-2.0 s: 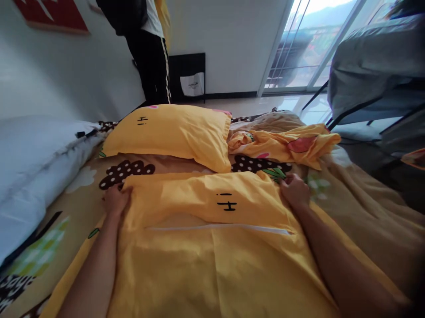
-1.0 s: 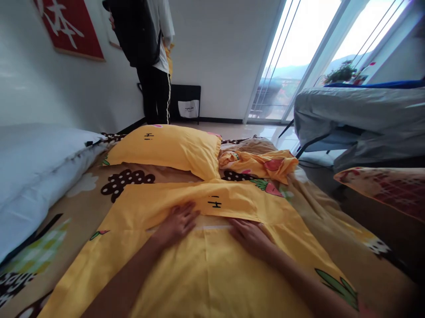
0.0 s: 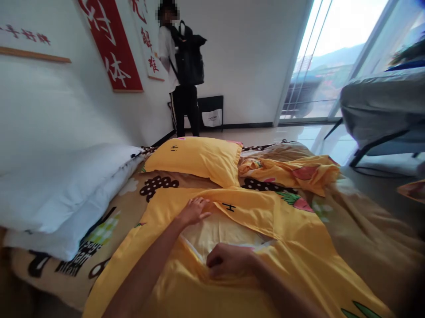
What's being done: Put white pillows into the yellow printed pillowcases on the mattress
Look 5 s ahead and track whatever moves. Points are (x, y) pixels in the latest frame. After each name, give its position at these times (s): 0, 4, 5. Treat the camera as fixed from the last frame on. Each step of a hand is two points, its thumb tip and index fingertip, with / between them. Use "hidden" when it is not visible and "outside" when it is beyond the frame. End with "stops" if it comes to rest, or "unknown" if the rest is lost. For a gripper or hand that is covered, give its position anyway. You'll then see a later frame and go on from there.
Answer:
yellow printed zippered pillowcase: (222, 256) (155, 258) (171, 314)
plain white pillow: (60, 181) outside (329, 159)
left hand: (208, 212)/(206, 203) (201, 284)/(208, 275) (250, 228)/(231, 200)
right hand: (209, 279)/(213, 279) (394, 219)/outside (327, 118)/(388, 82)

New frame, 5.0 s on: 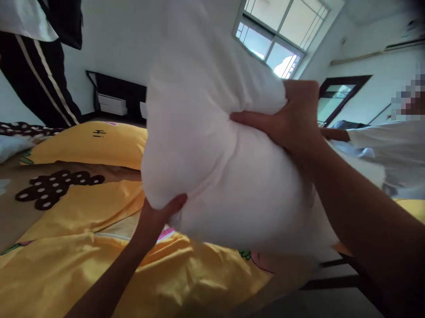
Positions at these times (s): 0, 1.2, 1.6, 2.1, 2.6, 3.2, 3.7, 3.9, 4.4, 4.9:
yellow printed zippered pillowcase: (120, 252) (120, 252) (120, 252) (120, 252) (120, 252) (114, 269) (98, 280) (103, 281) (104, 286) (117, 279)
plain white pillow: (229, 150) (221, 198) (217, 203) (225, 199) (222, 193) (217, 192) (205, 198) (206, 199) (204, 199) (203, 196)
left hand: (187, 194)/(172, 181) (166, 215)/(163, 220) (161, 271)/(155, 258) (181, 233)/(180, 241) (180, 216)/(185, 223) (150, 248)/(151, 236) (129, 264)/(125, 278) (114, 239)/(110, 249) (114, 206)/(123, 202) (133, 191)/(133, 192)
right hand: (229, 118)/(248, 109) (200, 212)/(182, 203) (214, 199)/(214, 201) (225, 218)/(219, 212) (193, 253)/(200, 226) (199, 201)/(194, 191) (151, 215)/(152, 209) (151, 216)/(151, 209) (150, 218)/(150, 213) (134, 218)/(134, 211)

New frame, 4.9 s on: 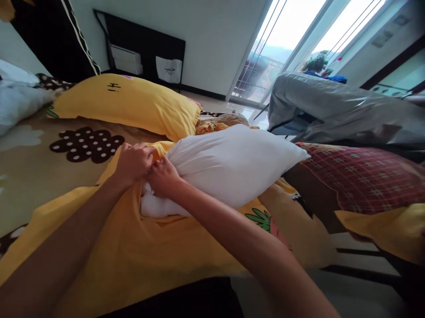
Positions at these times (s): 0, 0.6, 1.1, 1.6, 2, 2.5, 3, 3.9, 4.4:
yellow printed zippered pillowcase: (139, 234) (142, 243) (136, 256) (130, 253) (121, 249) (129, 235) (133, 231) (111, 251) (97, 264)
plain white pillow: (226, 168) (226, 169) (223, 183) (224, 161) (231, 173) (223, 176) (246, 178) (246, 196) (252, 213)
left hand: (150, 154)/(151, 156) (116, 195)/(130, 174) (138, 224)/(129, 229) unknown
right hand: (153, 182)/(152, 175) (154, 182)/(150, 165) (196, 226)/(182, 210) (162, 176)/(162, 180) (168, 209)/(168, 214) (231, 194)/(218, 178) (216, 212)/(202, 193) (186, 149)/(195, 145) (199, 175)/(198, 149)

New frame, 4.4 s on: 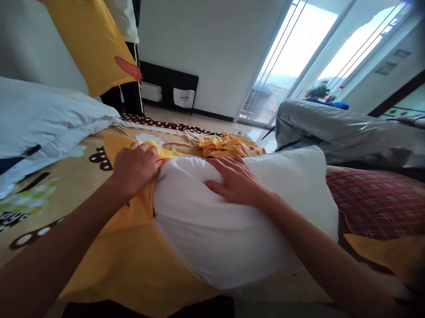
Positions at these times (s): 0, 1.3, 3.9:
yellow printed zippered pillowcase: (129, 238) (134, 234) (146, 174)
plain white pillow: (246, 216) (269, 222) (272, 202)
left hand: (160, 159)/(152, 158) (171, 152)/(174, 148) (101, 133)/(72, 110)
right hand: (204, 183)/(204, 163) (196, 206)/(187, 193) (221, 182)/(221, 182)

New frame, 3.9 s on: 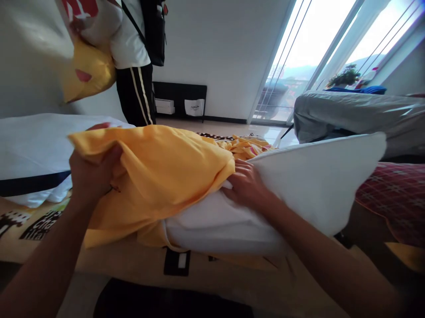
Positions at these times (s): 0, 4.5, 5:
yellow printed zippered pillowcase: (153, 177) (134, 176) (160, 174)
plain white pillow: (266, 199) (260, 211) (262, 215)
left hand: (120, 147)/(103, 134) (32, 186)/(24, 212) (55, 186)/(57, 194)
right hand: (216, 181)/(219, 182) (228, 154)/(246, 166) (239, 150)/(253, 166)

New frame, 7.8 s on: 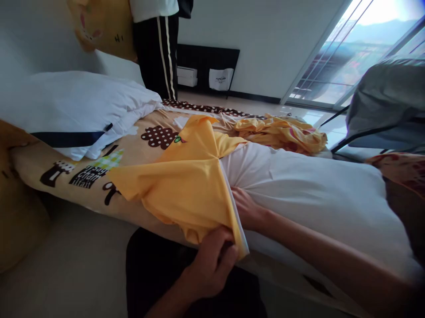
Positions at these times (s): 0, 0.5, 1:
yellow printed zippered pillowcase: (186, 185) (187, 188) (180, 194)
left hand: (228, 247)/(229, 251) (188, 224)/(190, 229) (207, 255)/(217, 262)
right hand: (216, 209)/(220, 213) (216, 197)/(226, 205) unknown

